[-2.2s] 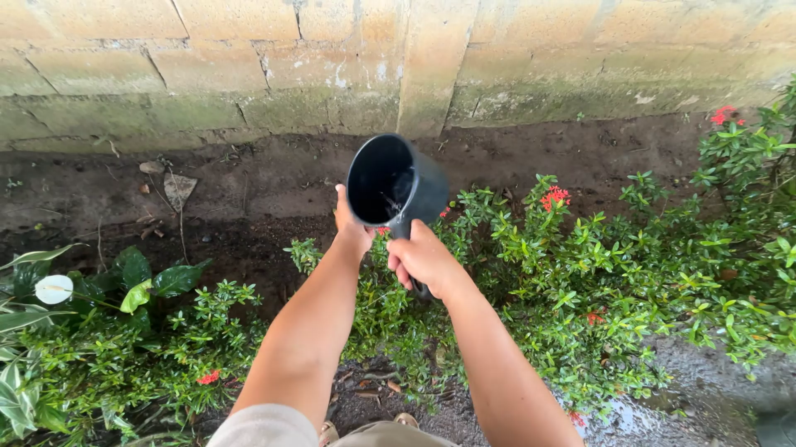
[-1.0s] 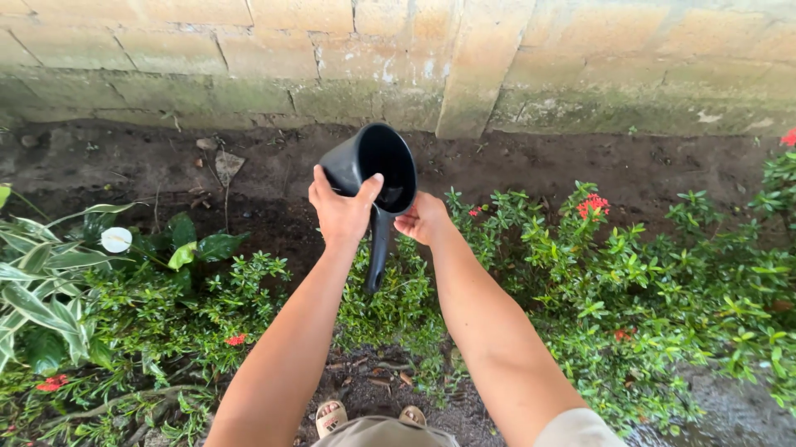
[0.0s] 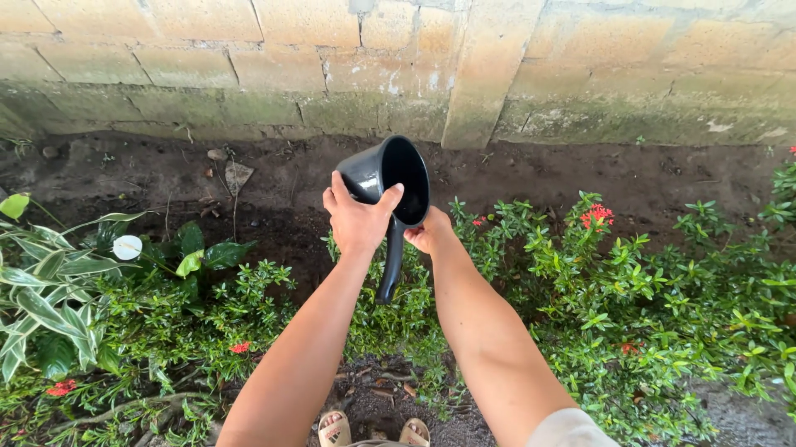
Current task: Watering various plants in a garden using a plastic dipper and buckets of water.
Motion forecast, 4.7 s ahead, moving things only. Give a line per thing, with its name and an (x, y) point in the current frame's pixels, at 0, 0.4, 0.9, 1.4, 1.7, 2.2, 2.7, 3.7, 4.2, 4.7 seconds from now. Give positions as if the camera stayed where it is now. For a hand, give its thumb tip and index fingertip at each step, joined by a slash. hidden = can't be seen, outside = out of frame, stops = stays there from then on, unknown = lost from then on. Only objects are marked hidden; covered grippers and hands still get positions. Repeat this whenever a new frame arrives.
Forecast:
black plastic dipper: (386, 181) (386, 183) (389, 176) (393, 177) (392, 181) (390, 183) (391, 165) (386, 176) (399, 174) (406, 179)
left hand: (400, 190)/(331, 173) (403, 191)/(333, 170) (419, 195)/(346, 159) (384, 175)/(338, 189) (388, 181)/(336, 191) (392, 182)/(333, 188) (409, 176)/(335, 156) (394, 175)/(329, 177) (415, 182)/(345, 166) (433, 199)/(362, 161)
right hand: (415, 206)/(413, 210) (409, 202)/(405, 205) (408, 199)/(403, 204) (423, 183)/(415, 188) (422, 200)/(414, 206) (421, 200)/(415, 207) (411, 193)/(408, 199) (425, 181)/(418, 189) (423, 198)/(422, 203) (421, 203)/(409, 206)

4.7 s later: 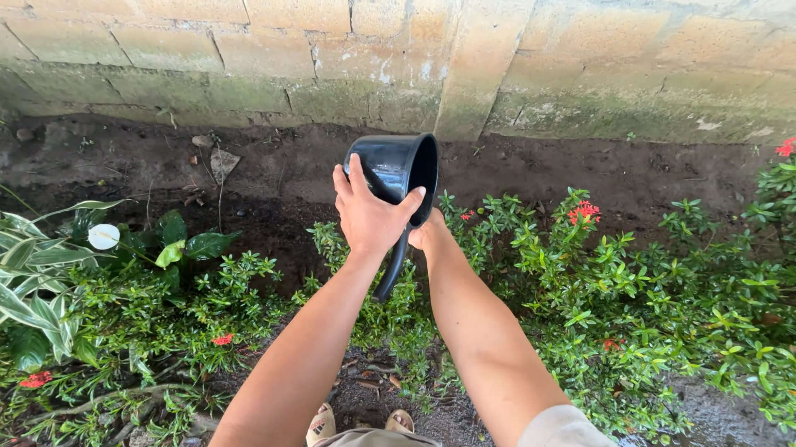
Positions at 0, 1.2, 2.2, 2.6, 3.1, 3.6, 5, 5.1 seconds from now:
black plastic dipper: (394, 174) (402, 171) (396, 192) (416, 194) (432, 205) (481, 218) (521, 327) (522, 326)
left hand: (422, 196)/(349, 155) (418, 189)/(349, 156) (391, 202)/(354, 217) (416, 206)/(403, 223) (426, 220)/(436, 239) (476, 236)/(489, 252) (526, 347)/(535, 358) (528, 347)/(534, 357)
right hand: (411, 198)/(399, 200) (427, 204)/(422, 204) (417, 200)/(408, 230) (428, 210)/(418, 225) (435, 231)/(420, 241) (490, 244)/(475, 255) (546, 351)/(529, 372) (552, 352)/(540, 370)

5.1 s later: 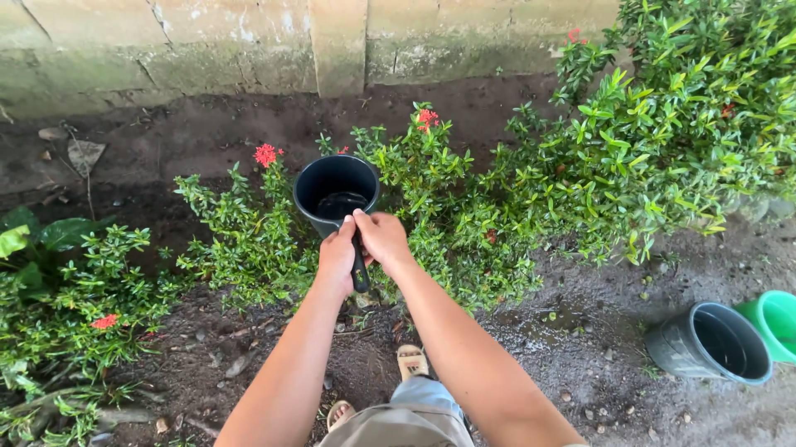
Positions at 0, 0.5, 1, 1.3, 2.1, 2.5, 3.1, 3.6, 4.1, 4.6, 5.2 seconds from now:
black plastic dipper: (336, 199) (377, 156) (415, 101) (411, 96) (413, 103) (416, 97) (420, 89) (412, 123) (400, 135) (399, 121) (344, 111)
left hand: (347, 217)/(360, 228) (405, 186)/(395, 195) (437, 160)/(414, 157) (436, 154)/(413, 152) (431, 151)/(416, 152) (435, 152)/(417, 152) (438, 151)/(420, 143) (429, 150)/(423, 158) (422, 151)/(417, 167) (416, 147)/(416, 160) (305, 168)/(320, 175)
right hand: (358, 211)/(357, 232) (420, 175)/(421, 180) (431, 141)/(426, 148) (409, 134)/(413, 135) (430, 137)/(425, 146) (420, 136)/(418, 143) (435, 130)/(429, 144) (434, 111)/(430, 131) (422, 123)/(418, 160) (410, 140)/(412, 157) (357, 146)/(357, 149)

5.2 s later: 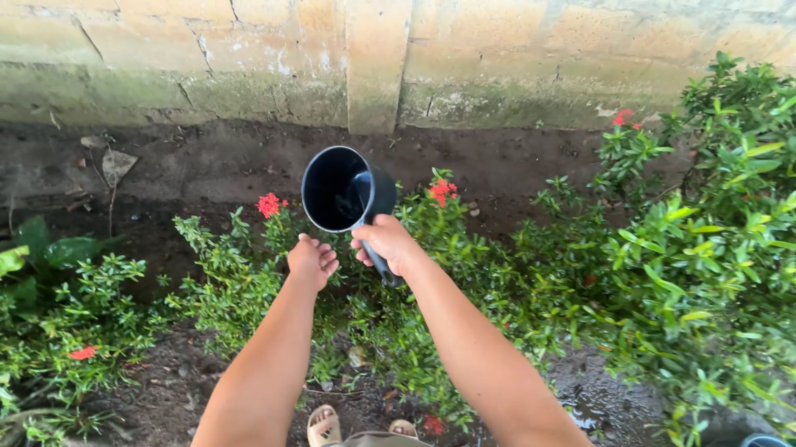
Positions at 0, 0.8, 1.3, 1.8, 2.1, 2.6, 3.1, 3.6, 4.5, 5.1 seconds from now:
black plastic dipper: (347, 191) (301, 155) (353, 156) (383, 161) (399, 168) (453, 177) (436, 191) (429, 219) (536, 326) outside
left hand: (304, 234)/(320, 242) (289, 203)/(287, 199) (301, 166)/(353, 174) (362, 170)/(342, 184) (402, 179)/(341, 170) (470, 222)/(413, 156) (459, 210)/(378, 187) (421, 234)/(383, 245) (509, 338)/(485, 323) outside
right hand: (355, 233)/(356, 233) (312, 221)/(321, 212) (356, 189)/(356, 200) (385, 199)/(378, 208) (437, 195)/(425, 202) (444, 213)/(438, 210) (459, 204)/(448, 217) (479, 229)/(451, 236) (557, 375)/(544, 354) outside

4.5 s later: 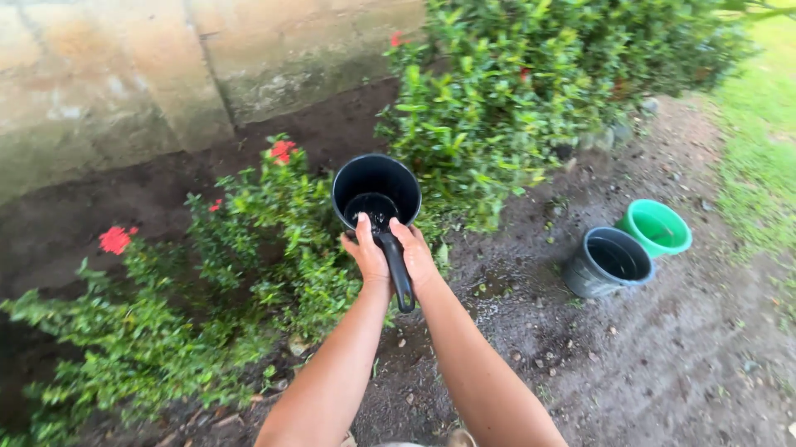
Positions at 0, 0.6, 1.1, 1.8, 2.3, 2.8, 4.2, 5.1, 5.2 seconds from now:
black plastic dipper: (376, 202) (558, 230) (649, 230) (718, 201) (781, 209) (740, 192) (637, 235) (604, 256) (602, 259)
left hand: (359, 219)/(350, 227) (546, 246)/(512, 249) (635, 239)/(607, 239) (705, 206)/(661, 216) (776, 212)/(756, 218) (726, 207)/(714, 210) (634, 245)/(623, 247) (616, 262)/(597, 255) (617, 261)/(598, 254)
right hand: (395, 220)/(391, 220) (589, 254)/(570, 255) (674, 253)/(647, 259) (736, 218)/(713, 226) (790, 232)/(778, 241) (763, 209)/(754, 221) (652, 246)/(653, 254) (618, 275)/(613, 272) (611, 275)/(606, 273)

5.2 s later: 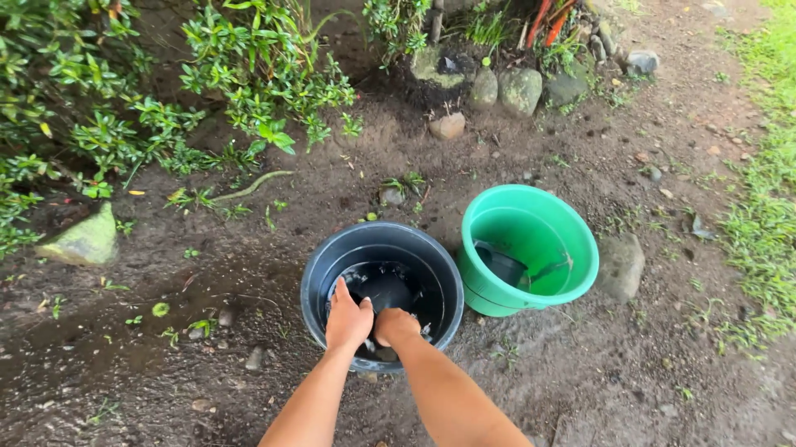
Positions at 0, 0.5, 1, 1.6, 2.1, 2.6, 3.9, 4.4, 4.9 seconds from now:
black plastic dipper: (383, 292) (362, 285) (352, 259) outside hidden hidden hidden hidden hidden
left hand: (366, 299)/(335, 277) (360, 296)/(329, 274) (332, 270)/(275, 285) outside/(160, 141) unknown
right hand: (387, 330)/(387, 324) (367, 305)/(377, 324) (373, 281)/(378, 303) outside/(225, 110) unknown

